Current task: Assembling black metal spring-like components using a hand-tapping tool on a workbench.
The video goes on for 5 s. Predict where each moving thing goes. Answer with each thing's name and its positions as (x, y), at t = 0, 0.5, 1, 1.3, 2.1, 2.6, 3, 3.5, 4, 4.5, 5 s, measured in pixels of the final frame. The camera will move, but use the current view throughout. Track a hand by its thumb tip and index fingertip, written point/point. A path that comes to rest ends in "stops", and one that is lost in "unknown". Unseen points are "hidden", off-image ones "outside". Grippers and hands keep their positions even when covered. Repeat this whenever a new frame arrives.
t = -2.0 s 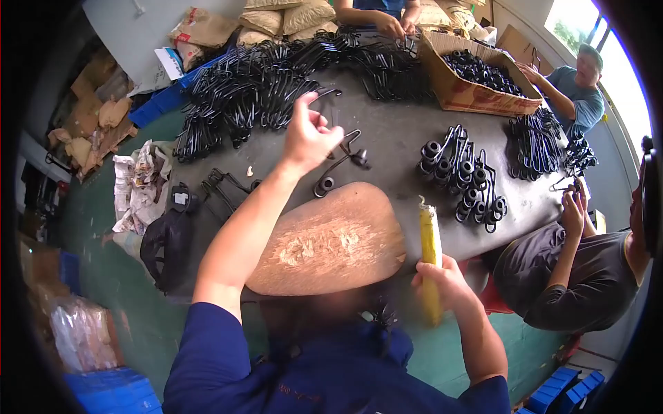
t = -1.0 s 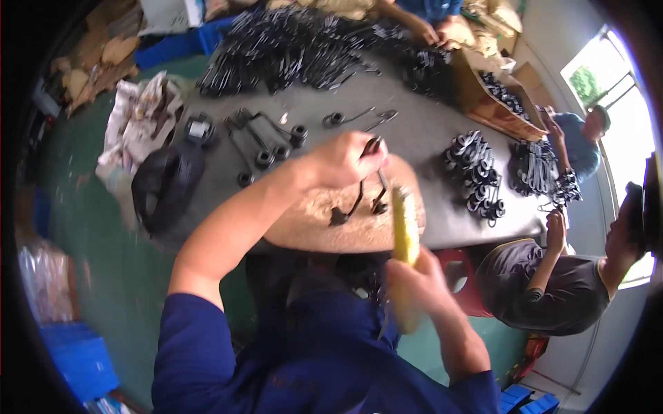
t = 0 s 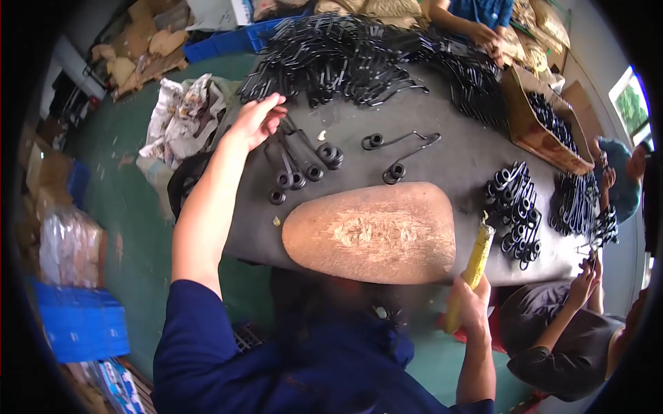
yellow-handled hammer: (470, 274) (468, 275) (469, 275) (484, 284) (391, 304) (463, 280) (465, 279) (510, 285) (526, 241) (488, 203) (465, 307)
black wire spring with rollers: (302, 145) (314, 153) (314, 153) (314, 153) (314, 153) hidden hidden hidden hidden hidden hidden
black wire spring with rollers: (402, 151) (402, 151) (419, 160) (400, 244) (416, 230) (307, 145) (279, 148) hidden hidden hidden hidden
large bunch of black wire springs: (511, 194) (511, 194) (511, 194) (511, 194) (511, 194) (511, 194) (511, 194) (504, 188) (477, 172) (401, 133) (401, 133)
small bunch of black wire springs: (520, 239) (520, 239) (520, 239) (520, 239) (520, 239) (520, 239) (520, 239) (520, 239) (510, 217) (467, 183) (470, 185)
left hand: (276, 93)/(284, 101) (332, 104)/(317, 86) (440, 175)/(426, 146) (427, 220)/(424, 223) (429, 207)/(413, 208) (290, 87)/(296, 99) (259, 112)/(248, 102) (510, 170)/(494, 159) (472, 160)/(471, 163) (425, 100)/(424, 88) (486, 156)/(471, 129)
right hand: (458, 277)/(462, 276) (453, 283)/(458, 279) (455, 276)/(459, 274) (465, 291)/(472, 279) (376, 312)/(385, 308) (448, 284)/(456, 283) (450, 284)/(457, 282) (493, 288)/(500, 281) (518, 238)/(520, 234) (481, 204)/(483, 199) (463, 313)/(453, 300)

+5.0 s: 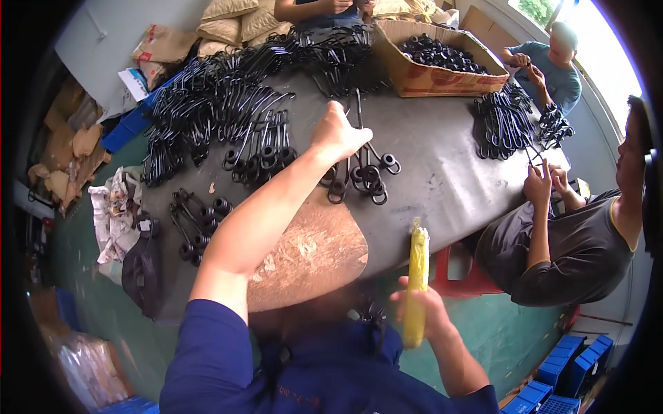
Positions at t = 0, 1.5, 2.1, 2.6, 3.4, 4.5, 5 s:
yellow-handled hammer: (416, 283) (342, 301) (408, 248) (407, 248) (410, 244) (328, 317) (400, 251)
black wire spring with rollers: (340, 155) (285, 244) (205, 193) (205, 193) (204, 194) (204, 194) hidden
black wire spring with rollers: hidden (358, 169) (358, 169) (358, 169) (354, 181) (287, 249) (193, 195)
left hand: (363, 130)/(338, 111) (291, 212)/(294, 218) (176, 177)/(179, 185) (301, 146)/(296, 136) (359, 144)/(358, 145) (275, 224)/(267, 226) (159, 176)/(165, 182)
right hand: (413, 291)/(403, 280) (337, 334)/(341, 311) (397, 258)/(401, 254) (392, 263)/(397, 256) (393, 261)/(397, 252) (323, 342)/(334, 328) (388, 262)/(394, 254)

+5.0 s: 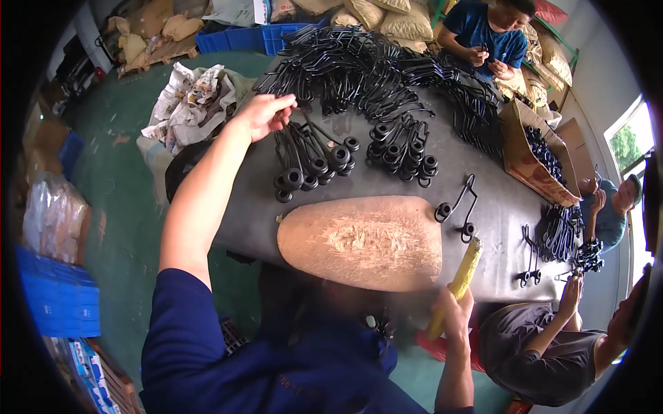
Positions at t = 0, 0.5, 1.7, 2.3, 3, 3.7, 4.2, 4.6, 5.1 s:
yellow-handled hammer: (458, 286) (458, 285) (488, 326) (382, 307) (461, 266) stops
black wire spring with rollers: (460, 207) (460, 207) (407, 246) (406, 243) (329, 137) hidden hidden hidden hidden
bundle of black wire springs: hidden hidden hidden hidden (320, 159) (340, 157) (233, 260) (216, 355) (201, 354)
left hand: (293, 96)/(293, 105) (314, 102)/(309, 89) (430, 227)/(429, 230) (436, 220)/(428, 224) (309, 100)/(306, 113) (319, 121)/(337, 133) (211, 287)/(219, 271) (195, 363)/(201, 357) (187, 372)/(197, 366)
right hand: (443, 290)/(448, 287) (441, 291)/(447, 287) (436, 317)/(449, 306) (370, 321)/(379, 314) (464, 248)/(473, 236) (330, 119)/(328, 132) (218, 247)/(216, 211) (224, 243)/(217, 226) (257, 231)/(251, 213)

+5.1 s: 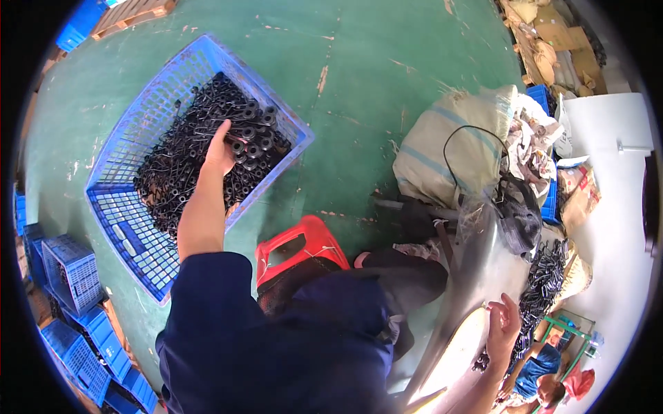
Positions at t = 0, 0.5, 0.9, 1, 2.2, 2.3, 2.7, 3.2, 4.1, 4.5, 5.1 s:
yellow-handled hammer: (427, 402) (428, 400) (429, 399) (428, 399) (394, 399) (392, 398) (398, 395) (411, 394) (416, 411) stops
black wire spring with rollers: hidden hidden hidden hidden (503, 360) (496, 373) (458, 386) (460, 386) (506, 314) (511, 303) (511, 303)
black wire spring with rollers: hidden hidden hidden hidden hidden hidden hidden hidden hidden (498, 333) (478, 383)
left hand: (229, 123)/(239, 134) (280, 127)/(279, 121) (479, 276)/(483, 273) (490, 308)/(493, 305) (507, 369)/(516, 359) (502, 382)/(502, 379) (470, 396)/(472, 395) (471, 399)/(473, 393) (533, 311)/(527, 304) (507, 344)/(513, 332) (490, 394)/(493, 389)
right hand: (495, 308)/(502, 295) (450, 373)/(457, 371) (411, 400)/(422, 405) (410, 401)/(421, 406) (392, 399)/(392, 384) (390, 397)/(389, 384) (395, 387)/(393, 384) (405, 387)/(405, 386) (412, 403)/(408, 402) stops

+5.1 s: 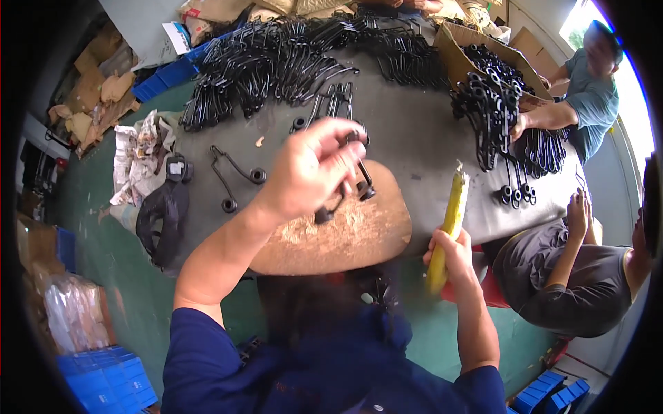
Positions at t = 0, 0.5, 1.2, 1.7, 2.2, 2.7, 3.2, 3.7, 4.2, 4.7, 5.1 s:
yellow-handled hammer: (449, 228) (377, 273) (384, 270) (448, 241) (445, 239) (450, 243) (402, 291) (357, 301) (408, 272) (443, 239) (444, 239)
black wire spring with rollers: (348, 181) (336, 215) (290, 171) (239, 167) stops
black wire spring with rollers: hidden hidden hidden hidden (326, 118) (350, 218) (342, 230) (342, 233) (318, 217) (230, 165) (230, 165)
left hand: (359, 150)/(357, 135) (342, 192)/(344, 192) (275, 136)/(280, 139) (230, 131)/(218, 126) (346, 99)/(329, 84) (363, 192)/(363, 185) (349, 193)/(346, 190) (346, 199)/(341, 198) (303, 182)/(305, 183) (217, 141)/(209, 140) (337, 104)/(312, 93)
right hand: (435, 233)/(437, 233) (367, 285)/(376, 275) (368, 296)/(380, 281) (431, 251)/(436, 247) (426, 253)/(431, 248) (429, 256)/(436, 247) (380, 310)/(386, 305) (347, 327)/(358, 315) (385, 293)/(393, 280) (432, 243)/(430, 243) (431, 244)/(428, 243)

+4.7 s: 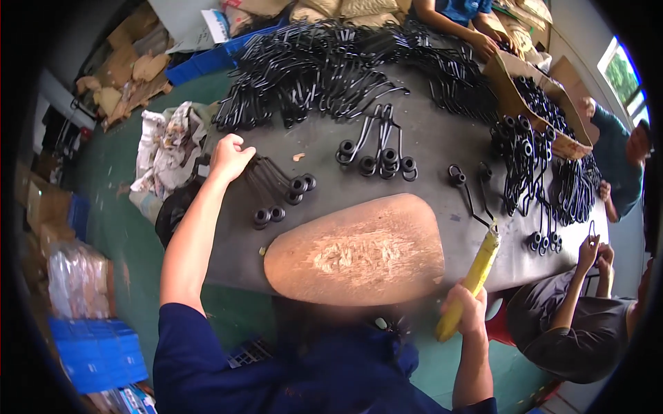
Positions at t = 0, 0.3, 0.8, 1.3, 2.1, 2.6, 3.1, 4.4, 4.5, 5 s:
yellow-handled hammer: (470, 283) (471, 282) (469, 282) (412, 310) (438, 304) (473, 279) (473, 277) (414, 321) (442, 317) (409, 323)
black wire spring with rollers: hidden (368, 139) (399, 217) (384, 254) (357, 222) (271, 185) stops
black wire spring with rollers: hidden hidden hidden (373, 147) (373, 147) (373, 147) (375, 141) (381, 265) (372, 261) (371, 248)
left hand: (253, 145)/(244, 142) (387, 126)/(362, 109) (420, 210)/(422, 208) (402, 229)/(400, 232) (355, 182)/(357, 187) (268, 127)/(257, 116) (387, 130)/(365, 97) (408, 222)/(392, 224) (396, 227)/(379, 230) (387, 203)/(378, 209)
right hand: (459, 285)/(457, 284) (458, 286)/(455, 284) (456, 282)/(456, 282) (392, 317)/(399, 315) (413, 323)/(427, 308) (460, 283)/(458, 281) (462, 279)/(459, 281) (400, 323)/(402, 324) (411, 336)/(420, 324) (389, 346)/(400, 330)

